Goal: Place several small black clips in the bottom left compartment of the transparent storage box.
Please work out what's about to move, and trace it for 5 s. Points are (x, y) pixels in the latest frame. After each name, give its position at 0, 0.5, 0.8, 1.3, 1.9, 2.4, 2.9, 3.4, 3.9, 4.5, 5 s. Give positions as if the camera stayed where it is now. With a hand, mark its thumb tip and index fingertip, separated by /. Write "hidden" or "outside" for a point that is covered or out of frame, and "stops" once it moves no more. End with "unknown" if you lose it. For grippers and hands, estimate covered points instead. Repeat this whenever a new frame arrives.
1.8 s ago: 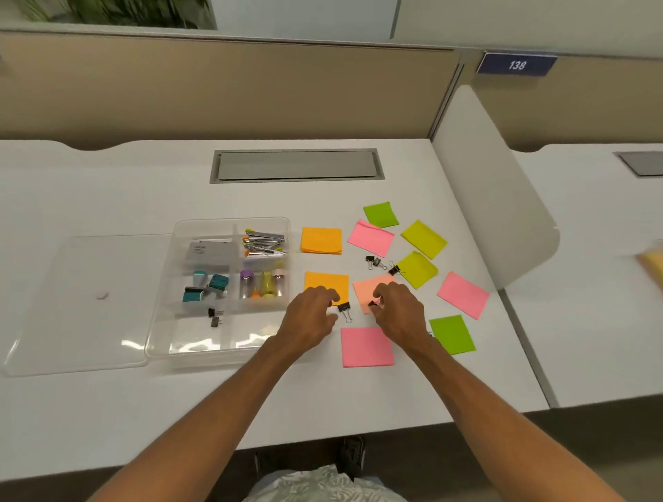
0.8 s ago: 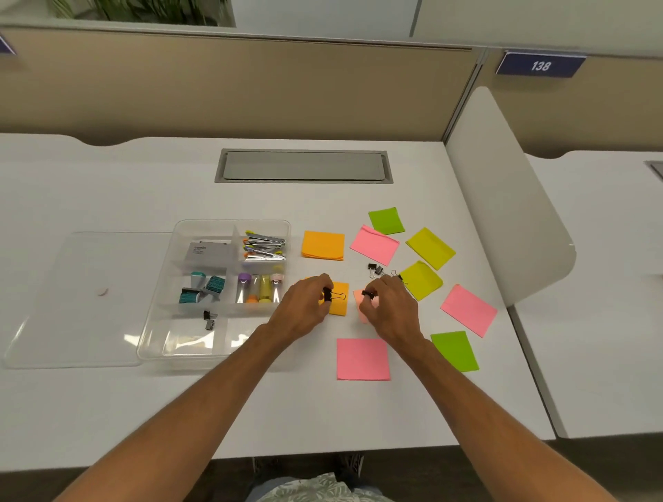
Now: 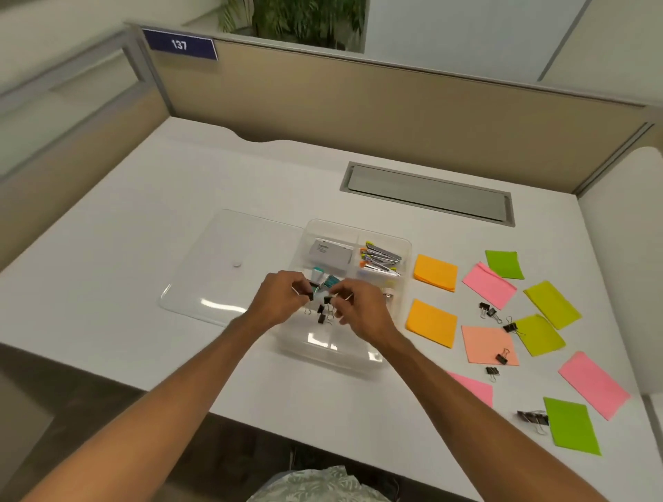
small black binder clip: (310, 297) (303, 316) stops
small black binder clip: (328, 300) (317, 321) (312, 323) stops
small black binder clip: (501, 358) (501, 358) (501, 358) (501, 358) (501, 358) (500, 360) (527, 358) (482, 329) (367, 299) (314, 320) (316, 334)
small black binder clip: (492, 371) (492, 371) (492, 371) (492, 371) (492, 371) (492, 371) (464, 347) (434, 321) (332, 293) (299, 311) (295, 315)
left hand: (307, 299)/(310, 293) (299, 311)/(305, 306) (298, 304)/(304, 298) (363, 299)/(370, 291) (473, 364)/(479, 349) (484, 375)/(490, 363) (504, 369)/(503, 369) (452, 329)/(447, 327) (343, 303)/(339, 294) (305, 316)/(304, 302) (306, 309)/(311, 296)
right hand: (336, 299)/(331, 297) (322, 316)/(317, 313) (319, 314)/(313, 310) (381, 309)/(376, 304) (514, 363)/(511, 354) (515, 369)/(505, 359) (531, 366)/(529, 356) (480, 334)/(492, 334) (358, 309)/(368, 308) (318, 312)/(316, 311) (324, 313)/(319, 305)

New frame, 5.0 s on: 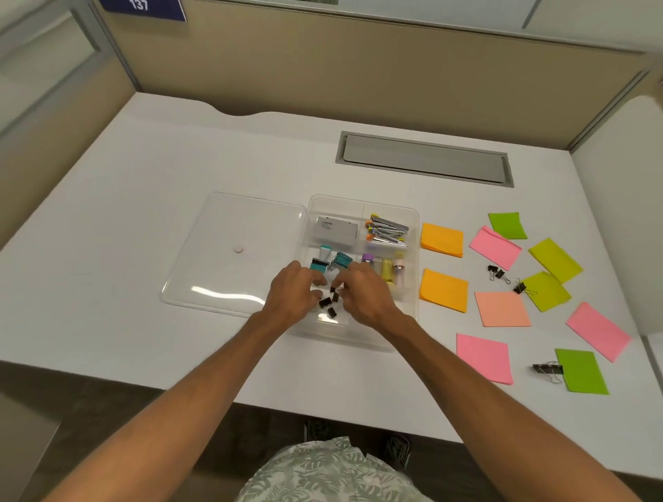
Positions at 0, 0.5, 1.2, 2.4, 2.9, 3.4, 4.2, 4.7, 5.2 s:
bunch of black binder clips: (548, 368) (548, 368) (552, 368) (468, 271) (403, 253) (324, 278) (329, 304) stops
small black binder clip: (520, 288) (520, 288) (520, 288) (516, 280) (442, 271) (349, 283) (333, 288) hidden hidden
left hand: (321, 289)/(324, 276) (414, 283)/(418, 277) (564, 379)/(556, 357) (476, 280)/(471, 272) (409, 263)/(402, 256) (320, 280)/(323, 273) (319, 271)/(323, 268) (382, 255)/(389, 256) (467, 257)/(471, 256)
right hand: (341, 292)/(334, 284) (439, 292)/(429, 290) (591, 339)/(578, 333) (533, 286)/(529, 284) (454, 273)/(459, 272) (354, 288)/(353, 277) (337, 296)/(335, 294) (411, 269)/(405, 268) (506, 271)/(507, 264)

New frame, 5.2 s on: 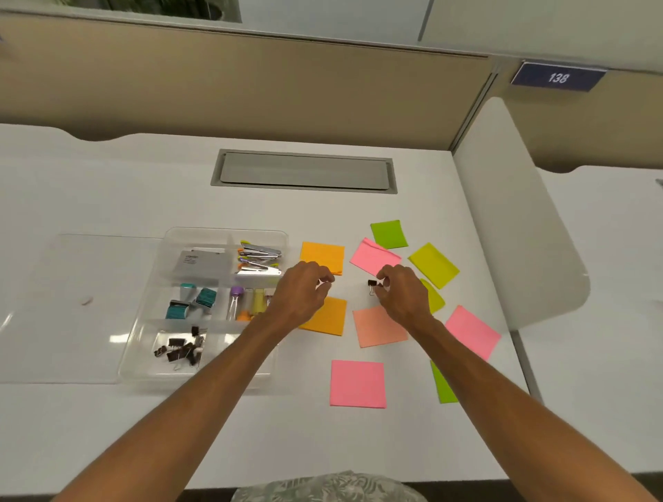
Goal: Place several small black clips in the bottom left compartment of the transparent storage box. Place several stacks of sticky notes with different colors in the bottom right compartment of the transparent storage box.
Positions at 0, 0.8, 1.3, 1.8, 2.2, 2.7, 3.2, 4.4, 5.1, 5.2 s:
small black binder clip: (372, 284) (372, 284) (376, 285) (351, 277) (269, 283) (168, 314) hidden hidden hidden hidden
small black binder clip: (380, 283) (389, 285) (406, 285) (386, 283) (297, 289) (187, 324) (190, 335) hidden hidden hidden
left hand: (326, 282)/(332, 279) (377, 286)/(374, 271) (378, 281)/(375, 273) (356, 285)/(353, 276) (270, 293)/(273, 285) (159, 330)/(160, 321) (158, 339)/(162, 333) (324, 322)/(332, 291) (320, 319)/(329, 290) (320, 312)/(328, 294)
right hand: (377, 287)/(380, 278) (392, 290)/(395, 280) (408, 290)/(412, 281) (388, 290)/(390, 279) (295, 300)/(294, 287) (181, 336)/(180, 330) (188, 334)/(180, 334) (384, 337)/(373, 303) (392, 319)/(385, 311) (392, 319)/(388, 315)

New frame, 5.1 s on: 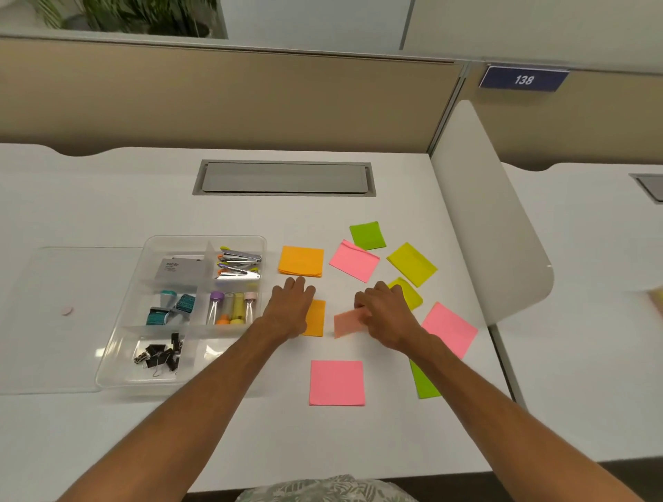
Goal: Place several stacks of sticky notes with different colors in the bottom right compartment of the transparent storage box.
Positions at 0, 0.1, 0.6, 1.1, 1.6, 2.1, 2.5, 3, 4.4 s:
orange sticky note stack: (312, 319) (310, 323) (268, 299) (205, 342) (213, 364) (202, 371) hidden hidden hidden
peach sticky note stack: (351, 322) (348, 317) (300, 316) (251, 322) (251, 324) (215, 348) (209, 361) (221, 365) (221, 365)
pink sticky note stack: (337, 383) (337, 383) (337, 383) (337, 383) (337, 383) (337, 383) (337, 383) (337, 383) (367, 352)
left hand: (298, 320)/(307, 292) (298, 314)/(306, 295) (265, 288)/(265, 280) (203, 321)/(213, 318) (221, 343)/(230, 337) (168, 317)/(181, 307) (166, 318)/(178, 307) (216, 317)/(231, 307) (367, 339)/(366, 330)
right hand: (367, 317)/(360, 310) (367, 317)/(362, 314) (316, 316)/(313, 314) (269, 315)/(261, 309) (269, 318)/(263, 311) (227, 334)/(221, 327) (222, 343)/(215, 338) (271, 331)/(262, 323) (443, 377)/(420, 348)

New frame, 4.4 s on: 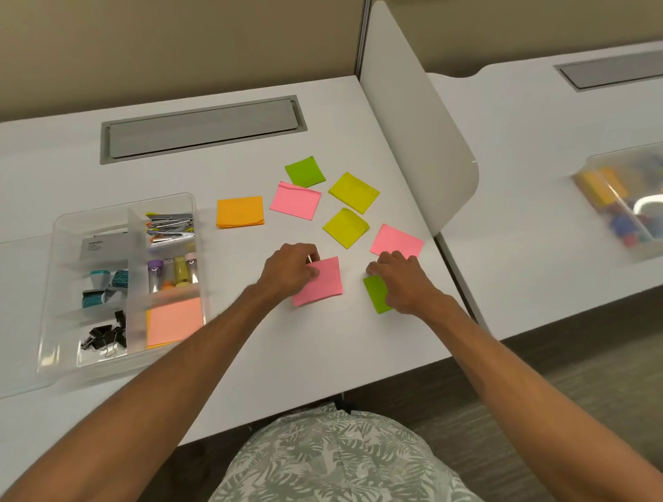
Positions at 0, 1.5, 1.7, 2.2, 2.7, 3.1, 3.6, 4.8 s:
pink sticky note stack: (318, 282) (169, 319) (172, 323) (164, 333) stops
green sticky note stack: (378, 293) (243, 273) (232, 272) (186, 301) (181, 319) stops
left hand: (317, 270)/(315, 262) (162, 309)/(163, 299) (163, 308)/(170, 301) (119, 286)/(126, 287) (111, 281)/(120, 282) (137, 259)/(143, 258) (226, 220)/(221, 203) (221, 198)/(226, 195)
right hand: (394, 289)/(371, 269) (234, 258)/(228, 255) (221, 257)/(214, 255) (172, 283)/(157, 285) (160, 302)/(150, 306) (169, 276)/(162, 275) (266, 225)/(263, 220) (308, 206)/(306, 190)

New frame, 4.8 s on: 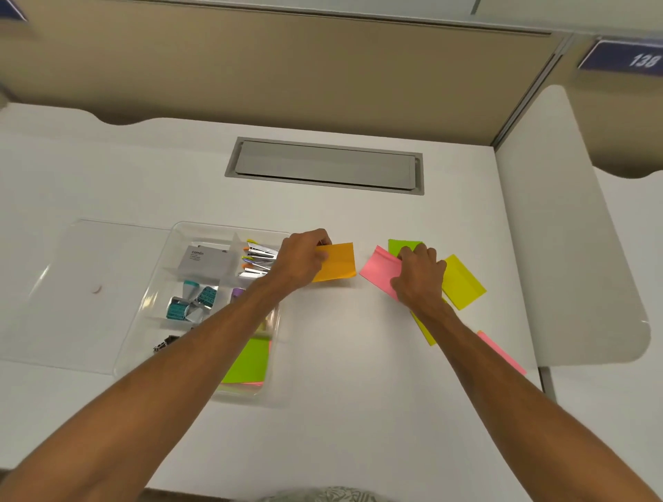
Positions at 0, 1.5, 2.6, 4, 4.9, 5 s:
orange sticky note stack: (334, 262) (274, 296) (222, 372) hidden hidden hidden
pink sticky note stack: (381, 270) (351, 286) (241, 323) (237, 362) stops
yellow sticky note stack: (425, 329) (425, 329) (425, 329) (425, 329) (425, 329) (432, 318)
left hand: (321, 253)/(327, 251) (265, 275)/(274, 268) (201, 327)/(216, 323) (314, 311)/(325, 303) (381, 287)/(388, 274) (387, 282)/(393, 268)
right hand: (402, 283)/(405, 263) (376, 279)/(376, 283) (270, 309)/(266, 307) (377, 342)/(382, 323) (429, 336)/(448, 304) (434, 334)/(447, 304)

